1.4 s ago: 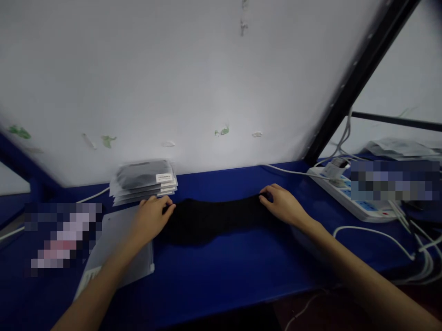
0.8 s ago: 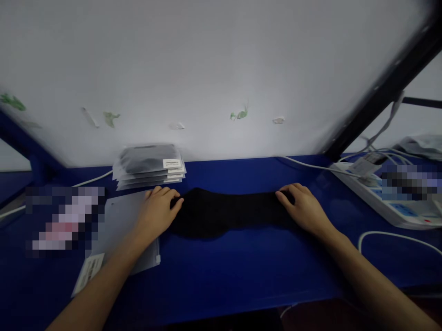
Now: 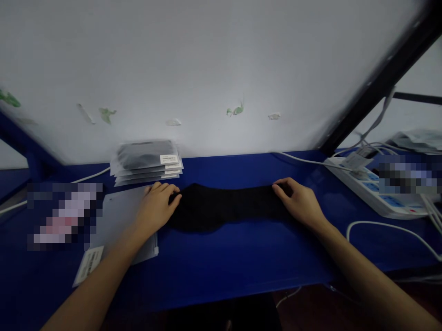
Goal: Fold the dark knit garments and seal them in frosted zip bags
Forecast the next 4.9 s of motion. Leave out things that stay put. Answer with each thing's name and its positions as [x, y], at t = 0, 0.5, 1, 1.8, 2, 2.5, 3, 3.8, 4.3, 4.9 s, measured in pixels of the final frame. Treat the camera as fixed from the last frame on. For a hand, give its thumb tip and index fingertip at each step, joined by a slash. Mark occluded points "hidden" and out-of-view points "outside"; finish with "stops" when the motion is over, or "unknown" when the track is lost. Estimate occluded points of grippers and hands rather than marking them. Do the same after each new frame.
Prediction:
black knit garment: [224, 205] [224, 205] [223, 205] [222, 212] [218, 211] [241, 218] [262, 220] [274, 234] [261, 233] [235, 217]
frosted zip bag: [121, 229] [121, 229] [121, 229] [121, 229] [121, 229] [121, 229] [121, 229] [203, 201] [212, 195] [209, 189]
left hand: [179, 195]/[179, 194] [179, 188]/[183, 184] [248, 244]/[242, 231] [259, 258]/[259, 253] [255, 256]/[256, 253] [264, 275]/[260, 277] [168, 218]/[162, 208] [212, 216]/[216, 213] [217, 207]/[220, 206] [209, 192]/[211, 194]
right hand: [274, 187]/[273, 186] [274, 186]/[273, 187] [275, 185]/[273, 186] [222, 170]/[218, 171] [205, 191]/[200, 183] [232, 196]/[224, 188] [266, 197]/[261, 191] [269, 203]/[259, 198] [253, 201]/[243, 199] [223, 217]/[216, 215]

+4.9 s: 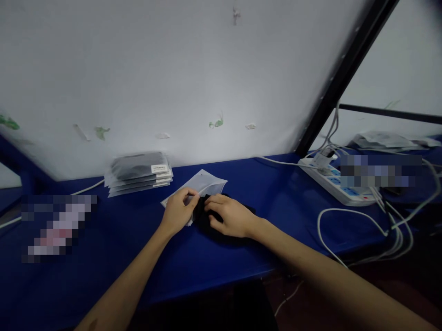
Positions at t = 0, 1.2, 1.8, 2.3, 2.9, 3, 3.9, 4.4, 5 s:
black knit garment: [221, 217] [222, 205] [217, 197] [210, 201] [210, 196] [212, 195] [215, 191] [221, 193] [212, 190]
frosted zip bag: [196, 193] [208, 186] [207, 185] [210, 189] [208, 193] [209, 193] [214, 190] [220, 191] [210, 190]
left hand: [197, 196]/[199, 198] [201, 207]/[202, 208] [196, 204]/[202, 201] [206, 214]/[197, 198] [191, 204]/[198, 200] [196, 206]/[200, 201] [188, 209]/[200, 201] [207, 210]/[209, 214] [201, 204]/[202, 212]
right hand: [210, 218]/[204, 217] [219, 232]/[211, 219] [206, 210]/[196, 208] [227, 203]/[221, 188] [227, 205]/[222, 194] [230, 202]/[224, 194] [239, 196]/[230, 188] [221, 214]/[215, 205] [240, 190]/[237, 190]

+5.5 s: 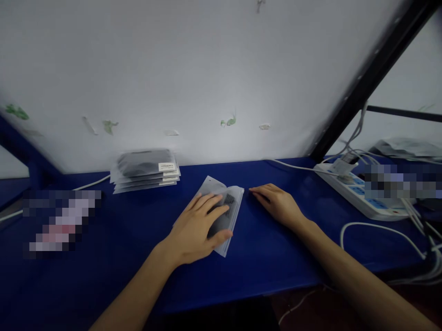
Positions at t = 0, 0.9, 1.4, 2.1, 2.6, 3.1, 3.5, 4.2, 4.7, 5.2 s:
black knit garment: [218, 215] [207, 230] [207, 249] [187, 180] [162, 165] [147, 156] [198, 149] [297, 179] stops
frosted zip bag: [218, 215] [207, 230] [207, 250] [187, 180] [162, 165] [147, 156] [198, 149] [297, 179] stops
stack of filled frosted zip bags: [145, 171] [145, 171] [145, 171] [145, 171] [145, 171] [150, 169] [190, 166] [248, 160] [242, 165] [242, 165]
left hand: [231, 232]/[230, 209] [227, 225]/[218, 200] [193, 202]/[196, 202] [150, 159]/[149, 160] unknown
right hand: [255, 195]/[248, 192] [258, 191]/[255, 190] [258, 193]/[254, 192] [258, 193]/[255, 193] [257, 193]/[254, 193] [256, 194]/[253, 195] [255, 194]/[252, 195] [256, 193]/[252, 195] [257, 194]/[253, 196] [252, 181]/[255, 184]

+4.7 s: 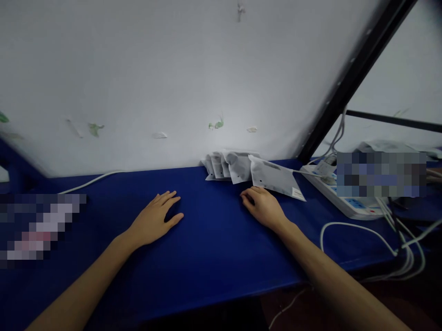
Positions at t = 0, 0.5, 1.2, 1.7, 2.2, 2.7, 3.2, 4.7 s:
black knit garment: [276, 178] [276, 178] [276, 178] [284, 183] [229, 219] [186, 231] [195, 233] [190, 224]
frosted zip bag: [276, 178] [276, 178] [276, 178] [283, 183] [225, 222] [177, 235] [185, 236] [177, 229]
stack of filled frosted zip bags: [229, 167] [229, 167] [230, 164] [242, 171] stops
left hand: [183, 214]/[181, 198] [184, 214]/[182, 199] [185, 214]/[183, 200] [185, 214]/[183, 200] [178, 204]/[182, 197] [183, 205]/[186, 196] [194, 216]/[192, 204] [186, 210]/[187, 197]
right hand: [244, 197]/[241, 198] [240, 184]/[243, 187] [234, 176]/[241, 164] [291, 196]/[294, 194] [217, 221]/[219, 219] [196, 200]/[197, 195] [200, 185]/[203, 189] [211, 197]/[211, 196]

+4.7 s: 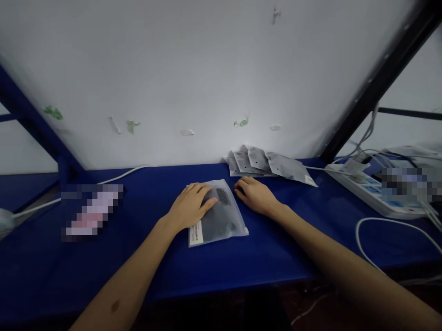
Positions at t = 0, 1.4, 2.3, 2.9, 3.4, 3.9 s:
black knit garment: [218, 213] [225, 210] [232, 200] [232, 201] [237, 199] [232, 198]
frosted zip bag: [215, 213] [226, 217] [174, 215] [178, 212] [156, 219] [156, 219]
left hand: [216, 199]/[213, 188] [226, 206]/[220, 186] [201, 193]/[202, 192] [206, 197]/[209, 194] [213, 206]/[221, 205] [224, 209]/[222, 207]
right hand: [236, 190]/[235, 189] [239, 188]/[243, 190] [238, 201]/[233, 201] [232, 198]/[233, 198] [227, 201]/[234, 196] [242, 183]/[242, 178]

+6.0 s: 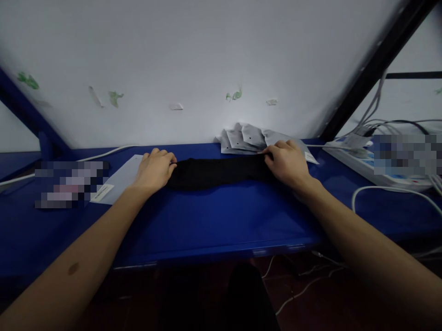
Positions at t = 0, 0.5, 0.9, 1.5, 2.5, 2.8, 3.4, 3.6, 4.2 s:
black knit garment: [218, 173] [219, 170] [224, 193] [221, 193] [227, 193] [226, 195] [227, 202] [225, 198] [224, 200]
left hand: [176, 164]/[176, 165] [170, 156]/[171, 157] [163, 222]/[165, 218] [163, 225]/[165, 221] [199, 183]/[200, 178] [199, 185]/[198, 183] [195, 162]/[196, 164] [195, 149]/[196, 148] [197, 167]/[196, 168]
right hand: [266, 156]/[262, 154] [274, 155]/[271, 154] [298, 209]/[291, 204] [290, 210]/[293, 211] [266, 176]/[259, 171] [265, 177]/[259, 175] [269, 167]/[262, 168] [265, 142]/[260, 141] [248, 164]/[244, 164]

